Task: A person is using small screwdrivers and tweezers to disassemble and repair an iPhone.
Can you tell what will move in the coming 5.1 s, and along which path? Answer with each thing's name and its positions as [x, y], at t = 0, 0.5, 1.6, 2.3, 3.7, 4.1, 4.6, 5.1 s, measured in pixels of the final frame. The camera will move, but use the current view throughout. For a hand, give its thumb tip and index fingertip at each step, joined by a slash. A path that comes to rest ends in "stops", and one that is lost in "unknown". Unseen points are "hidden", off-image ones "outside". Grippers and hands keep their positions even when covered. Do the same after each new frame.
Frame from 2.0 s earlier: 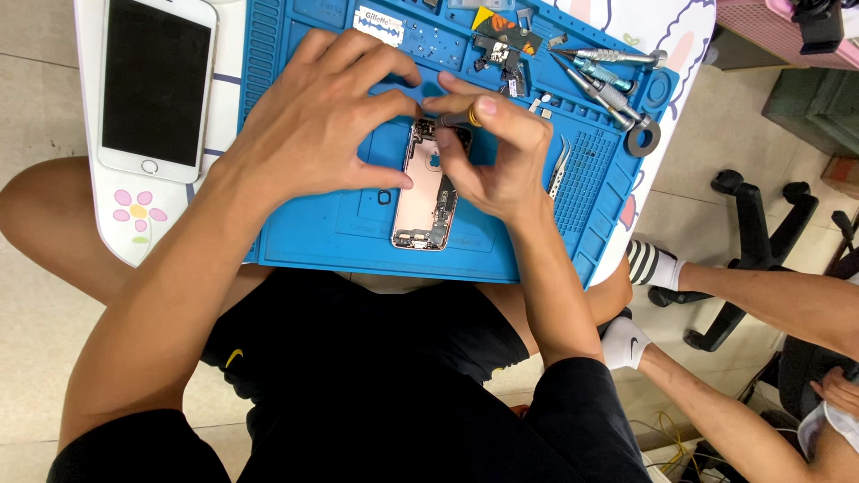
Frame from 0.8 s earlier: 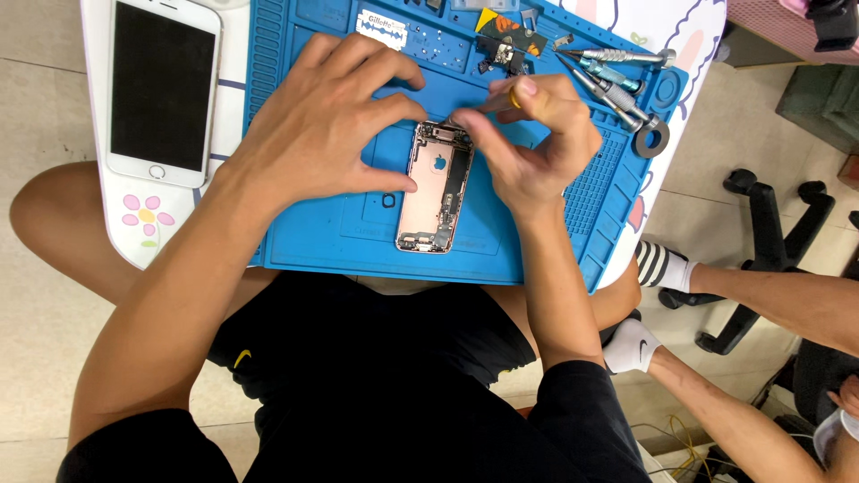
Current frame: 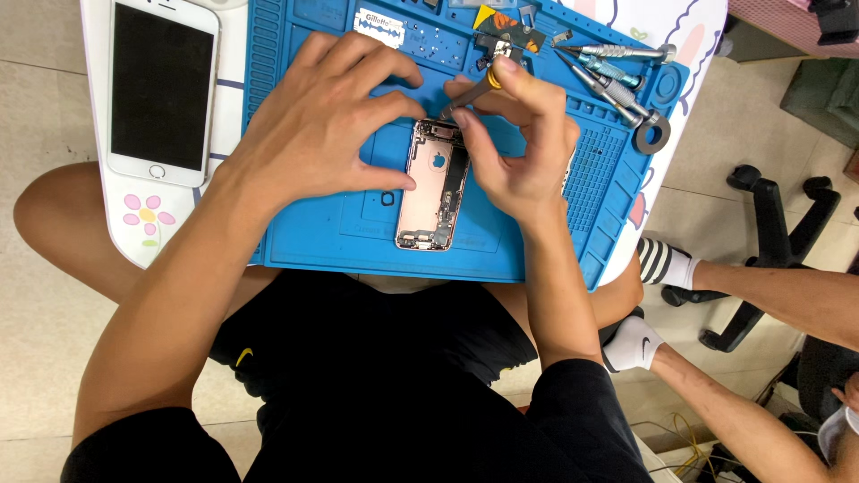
grey precision screwdriver with gold cap: [472, 94] [481, 99] [460, 106] [445, 115] [468, 102] [471, 99] [496, 88] [503, 83]
right hand: [461, 112]/[500, 69] [463, 106]/[512, 80] [447, 116]/[479, 89] [446, 120]/[457, 104] [460, 115]/[492, 82] [458, 115]/[499, 79] [461, 109]/[534, 61] [470, 104]/[551, 53]

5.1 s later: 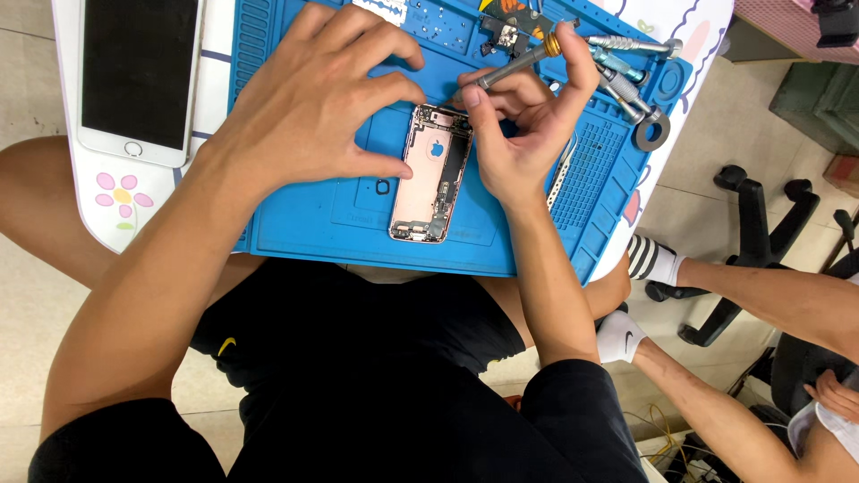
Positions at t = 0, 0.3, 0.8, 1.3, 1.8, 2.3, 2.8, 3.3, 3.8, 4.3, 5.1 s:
grey precision screwdriver with gold cap: [510, 67] [502, 82] [474, 107] [484, 79] [485, 88] [489, 86] [480, 97] [471, 96] [454, 98] [505, 101] [491, 105]
right hand: [474, 88]/[563, 37] [463, 98]/[546, 56] [453, 115]/[508, 95] [473, 98]/[524, 49] [470, 99]/[524, 72] [459, 99]/[525, 69] [441, 108]/[519, 79] [462, 103]/[501, 82] [442, 104]/[473, 82] [476, 110]/[544, 85] [465, 116]/[535, 88]

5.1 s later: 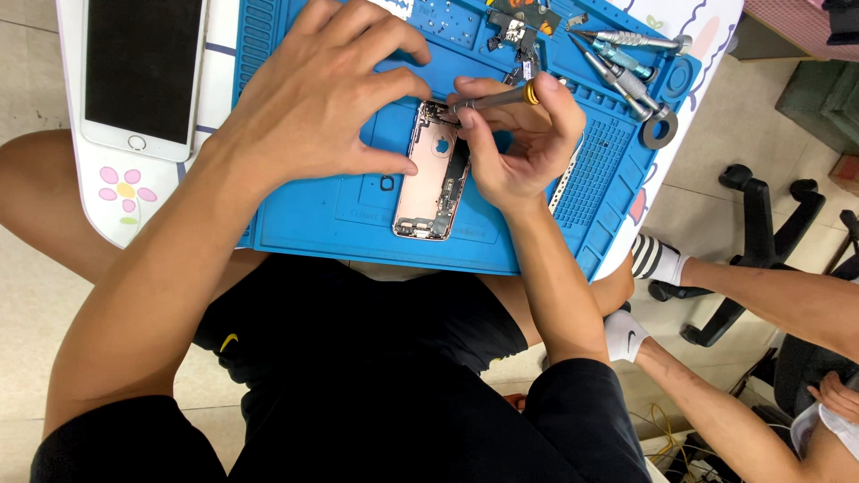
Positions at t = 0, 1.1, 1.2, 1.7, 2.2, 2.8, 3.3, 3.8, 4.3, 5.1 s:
grey precision screwdriver with gold cap: [497, 99] [477, 104] [473, 112] [480, 97] [487, 98] [470, 97] [479, 96] [478, 96] [482, 101] [471, 104]
right hand: [470, 111]/[542, 82] [471, 109]/[509, 86] [470, 123]/[509, 98] [461, 106]/[513, 81] [459, 100]/[520, 82] [451, 103]/[496, 82] [450, 105]/[511, 81] [449, 102]/[512, 78] [438, 109]/[512, 82] [453, 111]/[495, 94]

